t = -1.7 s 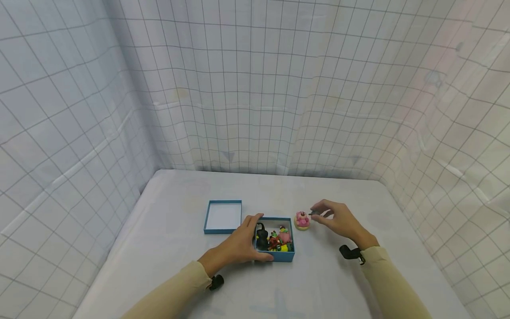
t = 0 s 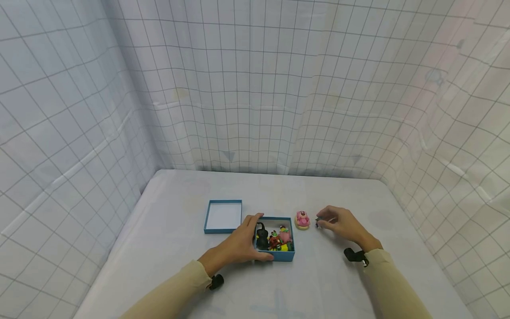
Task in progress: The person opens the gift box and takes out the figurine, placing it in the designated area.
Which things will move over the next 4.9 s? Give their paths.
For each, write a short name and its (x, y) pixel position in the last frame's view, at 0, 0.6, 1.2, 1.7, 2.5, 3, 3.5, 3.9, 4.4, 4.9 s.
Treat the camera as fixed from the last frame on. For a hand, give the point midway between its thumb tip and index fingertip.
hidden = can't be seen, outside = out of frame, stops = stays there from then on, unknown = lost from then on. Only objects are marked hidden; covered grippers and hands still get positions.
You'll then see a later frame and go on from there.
right hand: (310, 220) (309, 220) (309, 219) (311, 217) (310, 212) (305, 212) (295, 216) (284, 222) (269, 228) (258, 236)

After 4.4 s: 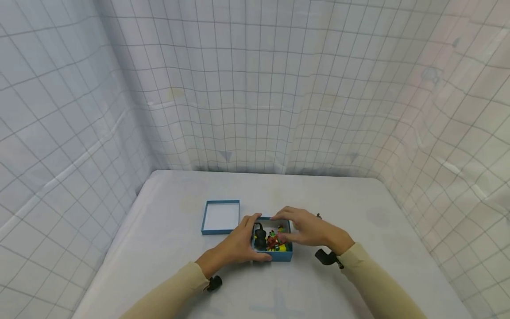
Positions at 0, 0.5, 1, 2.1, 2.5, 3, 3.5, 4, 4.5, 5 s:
black cat figurine with yellow base: (260, 238) (260, 238) (260, 238) (262, 235) (263, 233) (264, 232) (264, 231) (264, 229) (265, 226) (267, 226)
right hand: (267, 228) (256, 236) (254, 237) (252, 239) (251, 238) (251, 237) (251, 235) (251, 232) (252, 228) (254, 227)

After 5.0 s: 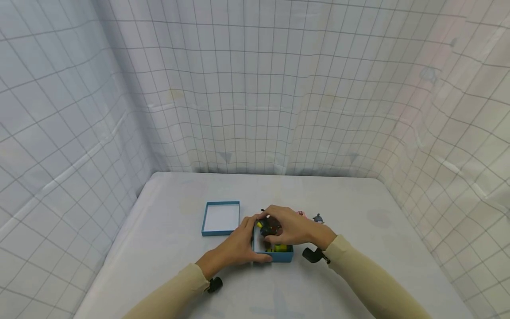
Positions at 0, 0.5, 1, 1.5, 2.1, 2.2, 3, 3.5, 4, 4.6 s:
black cat figurine with yellow base: (267, 227) (271, 225) (276, 227) (282, 226) (289, 225) (292, 225) (306, 223) (309, 225) (309, 227) (317, 227)
right hand: (253, 228) (258, 228) (262, 229) (267, 230) (275, 229) (278, 229) (292, 228) (296, 230) (298, 232) (305, 230)

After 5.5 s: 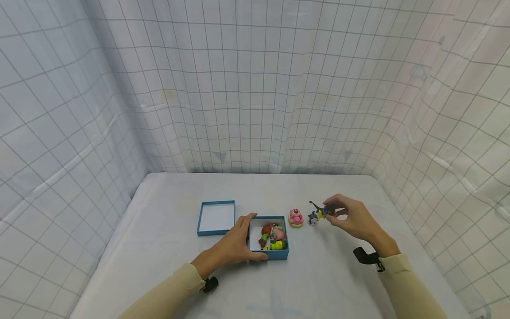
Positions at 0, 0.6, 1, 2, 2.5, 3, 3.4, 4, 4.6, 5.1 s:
right hand: (316, 212) (320, 210) (322, 211) (321, 214) (320, 214) (321, 212) (319, 210) (308, 214) (291, 221) (277, 227)

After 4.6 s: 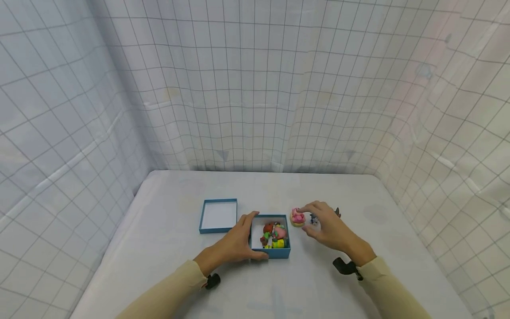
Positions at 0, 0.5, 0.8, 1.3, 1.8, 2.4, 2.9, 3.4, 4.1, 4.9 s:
right hand: (293, 220) (279, 226) (273, 229) (271, 232) (269, 231) (268, 231) (269, 231) (269, 229) (269, 227) (272, 227)

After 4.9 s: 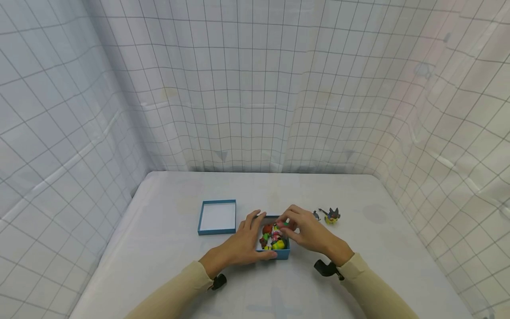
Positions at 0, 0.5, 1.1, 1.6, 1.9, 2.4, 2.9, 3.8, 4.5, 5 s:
small pale pink figurine: (281, 225) (286, 222) (293, 219) (304, 211) (309, 209) (317, 206) (328, 202) (349, 199) (351, 205) (349, 213)
right hand: (271, 227) (276, 225) (282, 221) (293, 217) (299, 213) (306, 206) (318, 202) (337, 198) (342, 204) (339, 213)

